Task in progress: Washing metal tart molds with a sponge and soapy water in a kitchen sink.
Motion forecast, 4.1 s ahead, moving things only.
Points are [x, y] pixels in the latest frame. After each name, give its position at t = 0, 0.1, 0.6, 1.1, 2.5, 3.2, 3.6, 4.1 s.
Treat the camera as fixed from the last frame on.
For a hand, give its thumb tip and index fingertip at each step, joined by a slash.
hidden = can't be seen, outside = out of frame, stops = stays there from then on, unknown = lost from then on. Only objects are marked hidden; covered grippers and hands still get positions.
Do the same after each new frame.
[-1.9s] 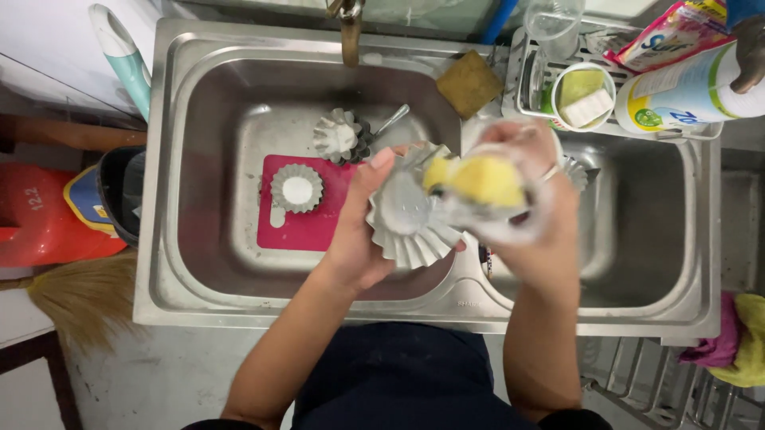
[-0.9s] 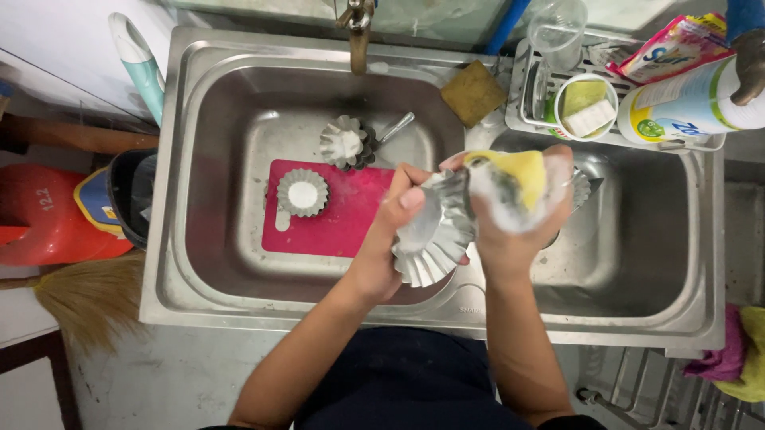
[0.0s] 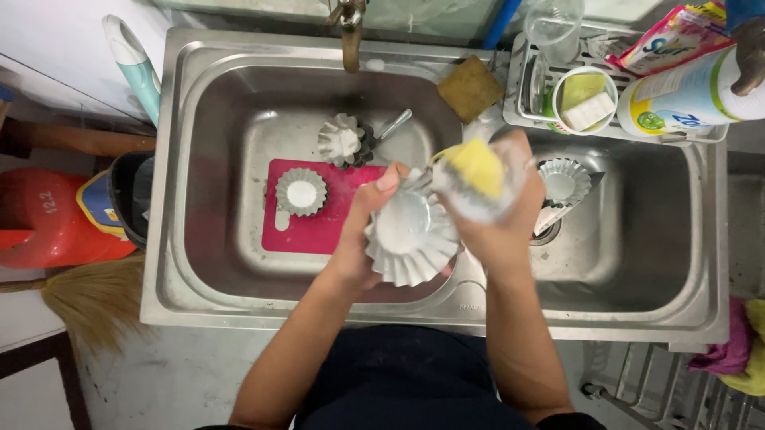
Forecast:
large fluted metal tart mold: [411, 229] [405, 229] [393, 232] [401, 239] [409, 233] [410, 203] [419, 173] [416, 174]
yellow and green soapy sponge: [473, 172] [471, 164] [425, 214] [414, 213] [427, 198] [467, 149] [505, 155] [548, 133]
left hand: [387, 182]/[417, 191] [380, 183]/[414, 189] [376, 176]/[419, 181] [388, 187]/[408, 195] [404, 163]/[450, 183] [372, 136]/[455, 179] [376, 191]/[429, 163] [391, 191]/[413, 145]
right hand: [430, 188]/[477, 165] [436, 186]/[475, 162] [400, 236]/[403, 200] [390, 225]/[412, 197] [407, 207]/[428, 178] [435, 159]/[480, 135] [450, 150]/[511, 134] [510, 142]/[544, 113]

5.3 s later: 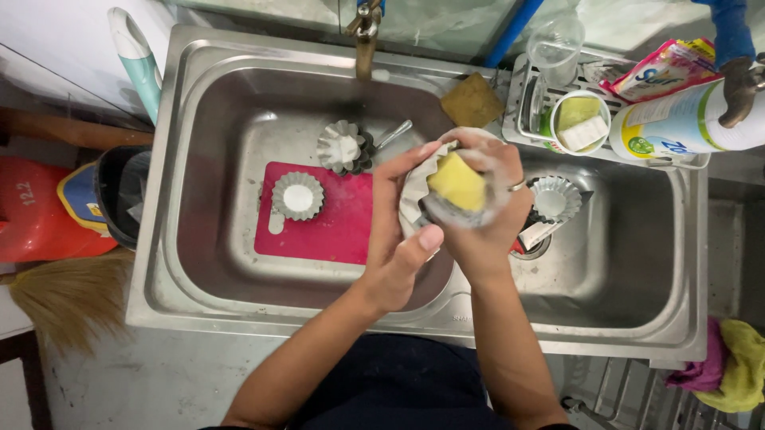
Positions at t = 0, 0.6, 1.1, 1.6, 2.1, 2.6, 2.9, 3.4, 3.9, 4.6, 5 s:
large fluted metal tart mold: [423, 193] [430, 194] [424, 206] [435, 206] [426, 194] [421, 197] [421, 198] [419, 208] [415, 194] [434, 208] [440, 201]
yellow and green soapy sponge: [458, 184] [507, 166] [468, 181] [488, 174] [506, 164] [473, 173] [459, 173] [446, 180] [480, 167] [469, 174] [493, 162]
left hand: [436, 231]/[426, 154] [408, 199]/[419, 139] [443, 238]/[415, 157] [460, 249]/[429, 159] [413, 216]/[408, 148] [424, 221]/[405, 152] [440, 238]/[405, 172] [433, 235]/[400, 172] [392, 210]/[388, 166] [441, 237]/[417, 175] [441, 232]/[425, 175]
right hand: [421, 186]/[455, 164] [483, 157]/[516, 146] [426, 178]/[466, 163] [442, 168]/[488, 165] [478, 157]/[519, 137] [437, 161]/[478, 144] [435, 162]/[456, 149] [408, 194]/[436, 168] [431, 174]/[466, 150] [431, 185]/[449, 147] [456, 171]/[481, 162]

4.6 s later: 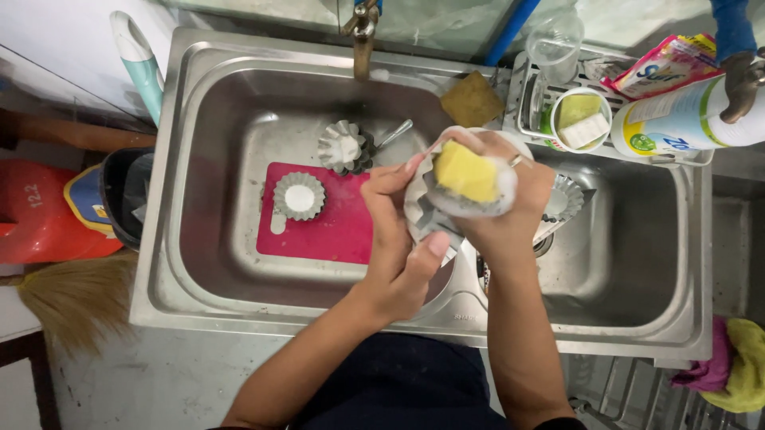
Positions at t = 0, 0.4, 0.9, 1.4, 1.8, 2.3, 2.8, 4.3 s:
large fluted metal tart mold: [430, 208] [436, 201] [427, 191] [428, 203] [430, 209] [441, 203] [415, 188] [420, 202]
yellow and green soapy sponge: [466, 173] [491, 161] [512, 153] [454, 177] [463, 172] [505, 151] [508, 153] [461, 181]
left hand: [438, 237]/[414, 175] [437, 232]/[422, 175] [393, 196]/[400, 157] [412, 202]/[409, 163] [414, 211]/[414, 169] [422, 200]/[426, 175] [351, 153]/[406, 137] [435, 244]/[417, 155]
right hand: [428, 185]/[446, 146] [454, 171]/[479, 161] [461, 160]/[492, 134] [421, 177]/[455, 152] [428, 184]/[467, 150] [462, 144]/[516, 142] [484, 141]/[498, 122] [425, 179]/[453, 158]

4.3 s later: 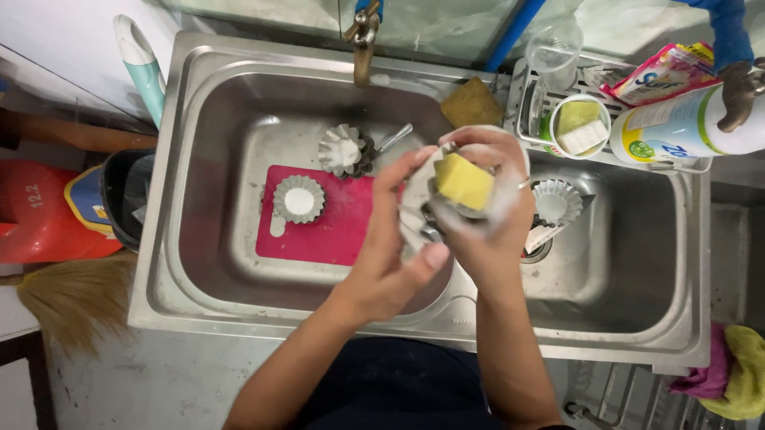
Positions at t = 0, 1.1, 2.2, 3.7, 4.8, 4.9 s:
large fluted metal tart mold: [423, 203] [422, 197] [420, 190] [445, 205] [438, 196] [440, 194]
yellow and green soapy sponge: [464, 183] [499, 166] [494, 177] [525, 163] [505, 142] [510, 140]
left hand: [438, 245]/[421, 157] [398, 204]/[415, 156] [394, 193]/[411, 157] [420, 213]/[440, 160] [410, 192]/[433, 163] [409, 189]/[435, 165]
right hand: [428, 181]/[456, 160] [481, 164]/[504, 147] [455, 181]/[481, 153] [479, 160]/[532, 137] [472, 159]/[506, 143] [476, 159]/[506, 138]

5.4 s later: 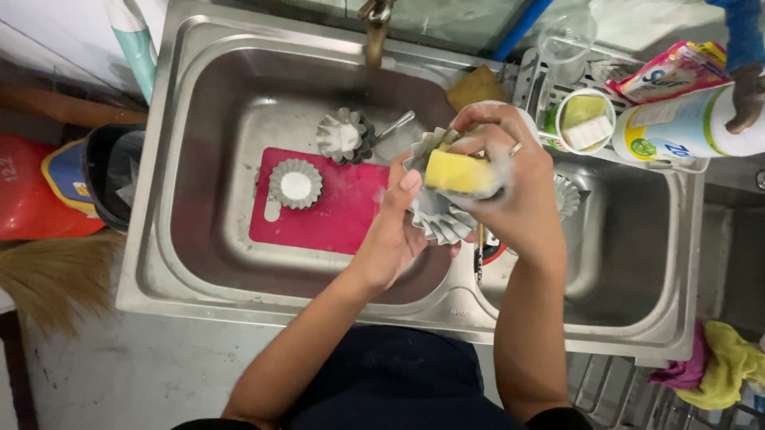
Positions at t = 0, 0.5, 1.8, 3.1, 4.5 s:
large fluted metal tart mold: [439, 197] [433, 198] [430, 195] [422, 183] [437, 191]
yellow and green soapy sponge: [459, 173] [460, 171] [469, 161] [511, 155] [497, 149]
left hand: [413, 177]/[432, 150] [408, 177]/[433, 151] [406, 171]/[430, 148] [387, 147]/[452, 171] [425, 176]/[451, 145]
right hand: [435, 179]/[453, 153] [431, 180]/[450, 150] [432, 175]/[464, 136] [479, 161]/[518, 138] [449, 157]/[478, 138]

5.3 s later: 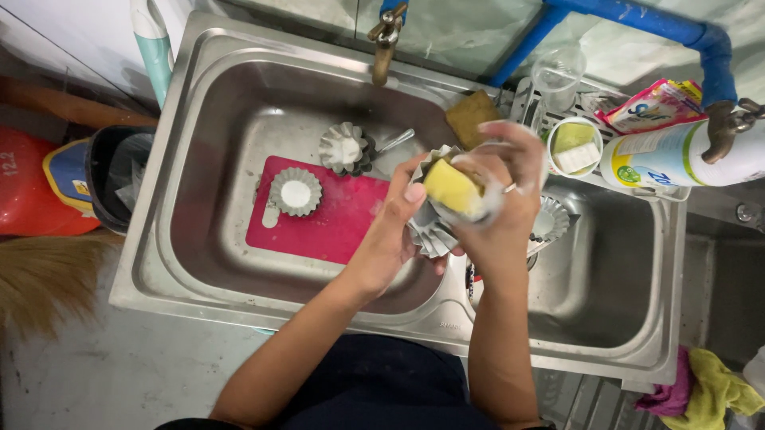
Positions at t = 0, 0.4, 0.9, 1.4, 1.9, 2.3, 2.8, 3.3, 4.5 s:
large fluted metal tart mold: [435, 213] [435, 220] [440, 221] [446, 222] [447, 227] [447, 239] [452, 239] [448, 235] [435, 233]
yellow and green soapy sponge: [454, 189] [457, 192] [482, 184] [557, 166] [504, 194] [464, 212] [494, 201] [522, 202] [518, 205]
left hand: [417, 187]/[442, 160] [425, 207]/[437, 167] [429, 206]/[446, 177] [410, 193]/[468, 224] [416, 194]/[473, 229] [434, 212]/[453, 185] [438, 216]/[463, 194] [424, 207]/[462, 197] [408, 190]/[456, 238]
right hand: [433, 187]/[455, 165] [430, 190]/[460, 181] [462, 174]/[499, 173] [531, 164]/[554, 142] [467, 204]/[500, 181] [429, 216]/[454, 193] [462, 194]/[497, 185] [484, 194]/[521, 184] [483, 199]/[525, 194]

